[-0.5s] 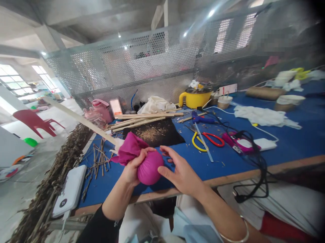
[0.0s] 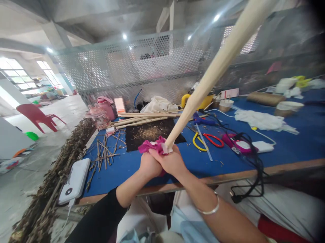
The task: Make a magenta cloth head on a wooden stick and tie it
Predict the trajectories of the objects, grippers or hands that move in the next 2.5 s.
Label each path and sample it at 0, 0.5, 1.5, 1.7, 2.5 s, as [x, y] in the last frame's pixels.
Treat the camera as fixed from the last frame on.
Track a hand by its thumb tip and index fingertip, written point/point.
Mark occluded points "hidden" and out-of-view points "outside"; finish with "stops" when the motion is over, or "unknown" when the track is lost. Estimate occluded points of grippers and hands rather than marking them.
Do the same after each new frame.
wooden stick with magenta cloth head: [158, 147] [141, 149] [150, 150] [156, 151] [147, 146]
left hand: [168, 154]/[166, 150] [153, 146]/[155, 148] [160, 155]/[163, 143] [162, 156]/[168, 146] [160, 148]/[160, 145]
right hand: [149, 151]/[149, 148] [154, 160]/[155, 149] [164, 144]/[181, 114] unknown

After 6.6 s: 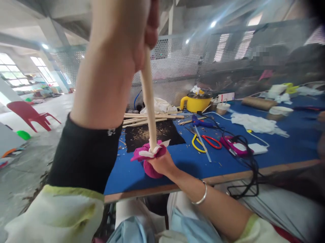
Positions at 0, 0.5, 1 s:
wooden stick with magenta cloth head: [152, 154] [168, 139] [158, 162]
left hand: [103, 6]/outside [170, 190]/[144, 147] [166, 196]/[152, 159]

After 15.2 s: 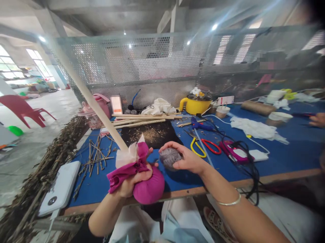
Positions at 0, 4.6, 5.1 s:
wooden stick with magenta cloth head: [136, 169] [113, 166] [117, 200]
ball of grey twine: [170, 159] [151, 131] [158, 193]
left hand: [151, 171]/[151, 168] [126, 168]/[129, 168] [129, 201]/[136, 199]
right hand: [172, 167]/[163, 151] [149, 86]/[148, 86] [164, 191]/[154, 190]

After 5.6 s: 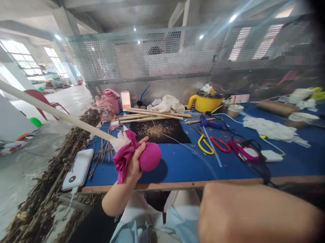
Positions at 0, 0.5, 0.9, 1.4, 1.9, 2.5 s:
wooden stick with magenta cloth head: [129, 151] [136, 164] [150, 171] [139, 155] [137, 159] [137, 166]
ball of grey twine: [159, 175] [152, 172] [162, 184] [171, 173] [170, 174] [168, 177]
left hand: [145, 143]/[147, 138] [152, 154]/[158, 160] [163, 169]/[169, 159] [150, 145]/[149, 146] [149, 147]/[152, 144] [150, 157]/[154, 151]

